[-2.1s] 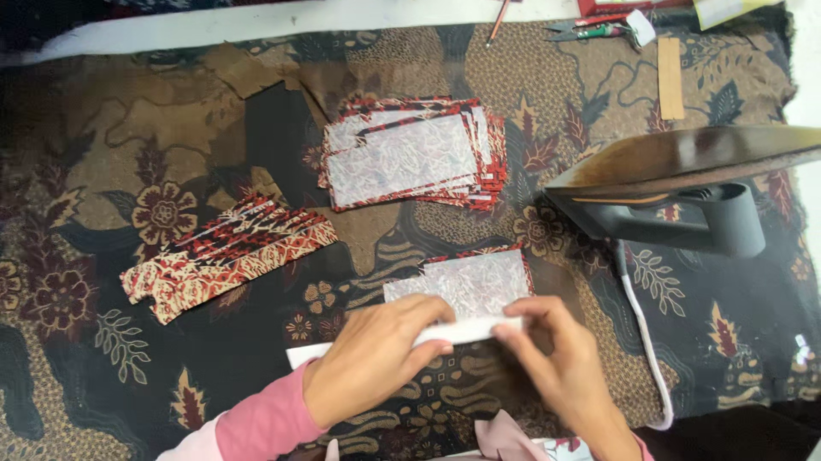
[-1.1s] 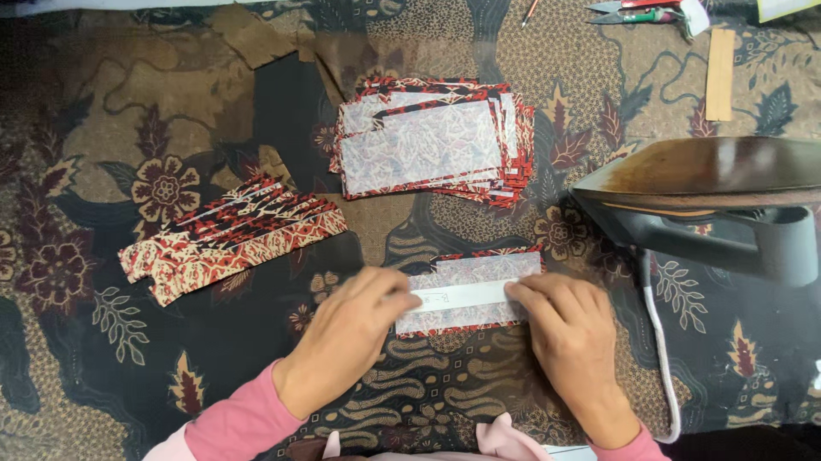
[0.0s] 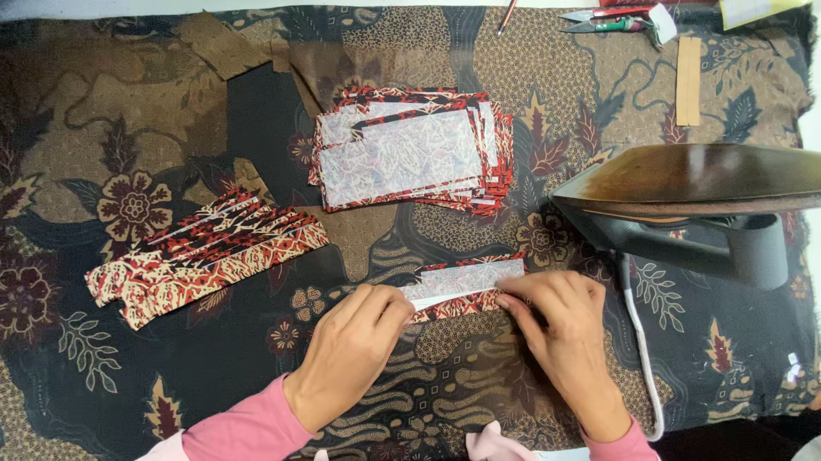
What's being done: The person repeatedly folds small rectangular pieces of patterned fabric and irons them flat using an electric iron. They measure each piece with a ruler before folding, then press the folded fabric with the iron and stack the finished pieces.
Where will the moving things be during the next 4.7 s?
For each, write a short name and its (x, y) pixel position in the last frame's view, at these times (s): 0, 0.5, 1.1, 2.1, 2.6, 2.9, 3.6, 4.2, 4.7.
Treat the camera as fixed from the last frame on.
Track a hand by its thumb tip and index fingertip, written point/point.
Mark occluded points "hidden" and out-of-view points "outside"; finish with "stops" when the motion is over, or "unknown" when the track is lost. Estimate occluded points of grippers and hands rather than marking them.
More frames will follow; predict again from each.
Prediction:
white paper ruler strip: (430, 302) (427, 302) hidden (347, 319) (171, 403) stops
grey electric iron: (695, 207) (695, 207) (695, 207) (695, 207) (695, 207) (695, 207) (577, 294) (488, 308) (487, 313)
red patterned fabric piece: (459, 289) (457, 286) (452, 291) (449, 290) (445, 289) (442, 288) (438, 299) hidden hidden
left hand: (398, 324)/(405, 311) (407, 338)/(413, 307) (397, 310)/(406, 288) (299, 340)/(337, 308) (407, 371)/(415, 333) (439, 358)/(438, 289) (422, 347)/(441, 292) (386, 216)/(399, 201) (395, 205)/(399, 195)
right hand: (505, 301)/(508, 285) (504, 319)/(497, 289) (515, 289)/(502, 271) (408, 379)/(429, 278) (409, 374)/(427, 274) (438, 371)/(495, 271) (555, 315)/(593, 284) (436, 347)/(464, 312) (440, 356)/(467, 319)

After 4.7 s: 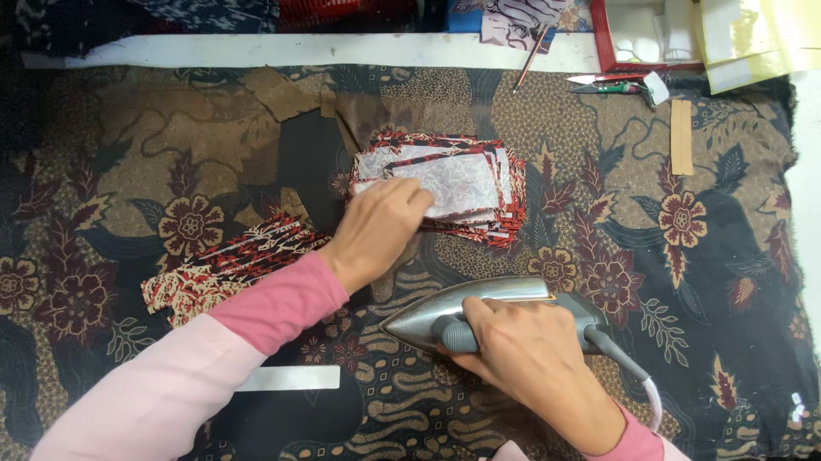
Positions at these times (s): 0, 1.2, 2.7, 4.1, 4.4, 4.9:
white paper ruler strip: (239, 379) (239, 379) (228, 404) (458, 329) stops
grey electric iron: (498, 318) (593, 316) (697, 229) stops
red patterned fabric piece: (430, 187) (467, 218) (462, 235) (475, 327) (475, 327) (470, 317)
left hand: (416, 219)/(420, 210) (458, 297)/(455, 279) (281, 394)/(272, 365) (397, 337)/(393, 327) (408, 358)/(436, 337) (431, 361)/(433, 340)
right hand: (454, 357)/(480, 322) (542, 328)/(579, 310) (508, 293)/(480, 257) (540, 328)/(565, 308) (532, 347)/(519, 325) (506, 361)/(516, 326)

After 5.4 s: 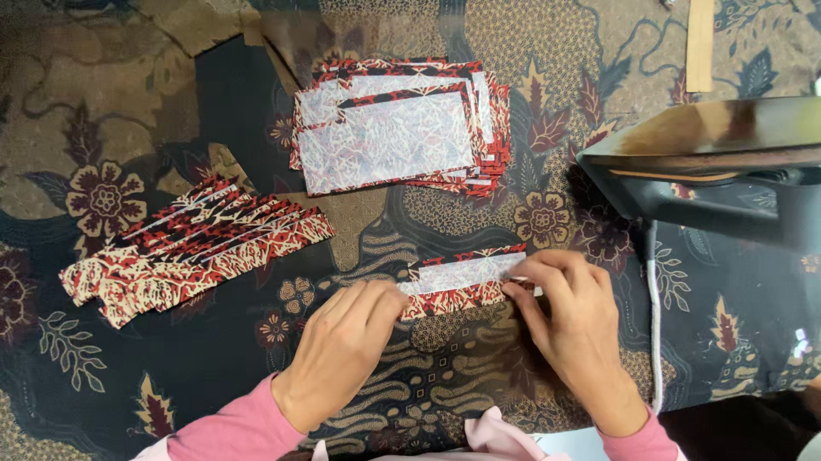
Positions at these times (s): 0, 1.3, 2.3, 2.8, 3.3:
white paper ruler strip: (436, 298) hidden (213, 351) (330, 330) (330, 330)
left hand: (388, 322)/(398, 300) (391, 290)/(393, 279) (141, 357)/(148, 346) (423, 333)/(439, 281) (437, 323)/(445, 270)
right hand: (509, 289)/(515, 270) (517, 283)/(499, 257) (400, 363)/(419, 263) (423, 360)/(451, 250) (675, 216)/(732, 200)

